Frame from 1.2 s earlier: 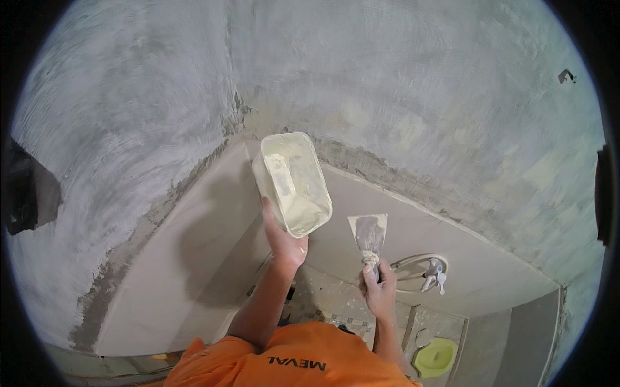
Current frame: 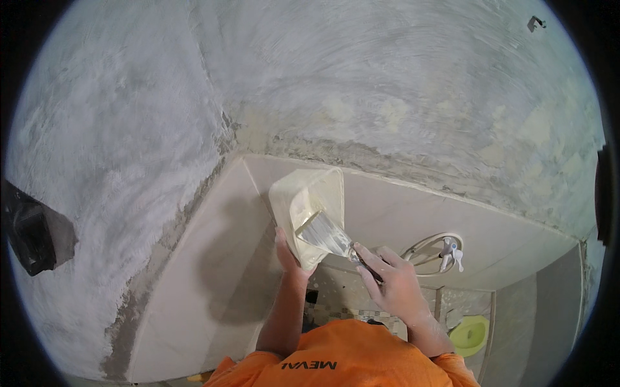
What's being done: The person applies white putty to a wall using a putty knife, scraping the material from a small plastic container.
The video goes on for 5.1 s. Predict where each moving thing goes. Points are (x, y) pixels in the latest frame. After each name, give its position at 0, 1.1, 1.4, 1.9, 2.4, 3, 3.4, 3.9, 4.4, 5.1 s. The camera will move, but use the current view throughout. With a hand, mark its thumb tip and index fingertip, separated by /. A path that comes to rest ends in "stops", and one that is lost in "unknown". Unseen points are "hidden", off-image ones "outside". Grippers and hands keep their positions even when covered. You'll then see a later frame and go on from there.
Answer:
small white plastic putty container: (306, 213) (309, 215) (308, 209) (323, 159) (359, 123) (309, 122) (362, 126) (351, 134) (352, 144) (327, 128)
putty knife with red and black handle: (339, 244) (332, 246) (356, 196) (406, 117) (467, 62) (540, 91) (460, 49) (550, 115) (455, 168) (392, 178)
left hand: (276, 226)/(295, 212) (278, 221)/(299, 209) (276, 217)/(298, 208) (283, 164)/(313, 158) (315, 121)/(344, 119) (264, 129)/(294, 119) (320, 122)/(344, 119) (311, 140)/(331, 130) (310, 156)/(332, 137) (295, 166)/(309, 136)
right hand: (362, 273)/(358, 249) (356, 253)/(348, 238) (377, 208)/(366, 215) (410, 135)/(403, 135) (478, 76)/(504, 99) (543, 99)/(563, 128) (478, 58)/(505, 72) (557, 128)/(569, 157) (474, 174)/(503, 177) (408, 181)/(447, 208)

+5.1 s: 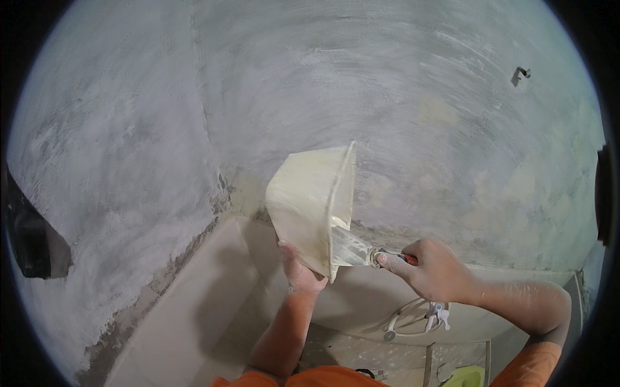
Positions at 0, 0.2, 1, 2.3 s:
small white plastic putty container: (312, 206) (318, 209) (424, 203) (381, 206)
putty knife with red and black handle: (368, 254) (373, 257) (470, 196) (540, 145)
left hand: (279, 241)/(296, 210) (285, 242)/(300, 212) (382, 215)/(409, 207) (344, 215)/(370, 205)
right hand: (382, 258)/(422, 279) (388, 261)/(428, 284) (486, 209)/(476, 241) (547, 153)/(560, 173)

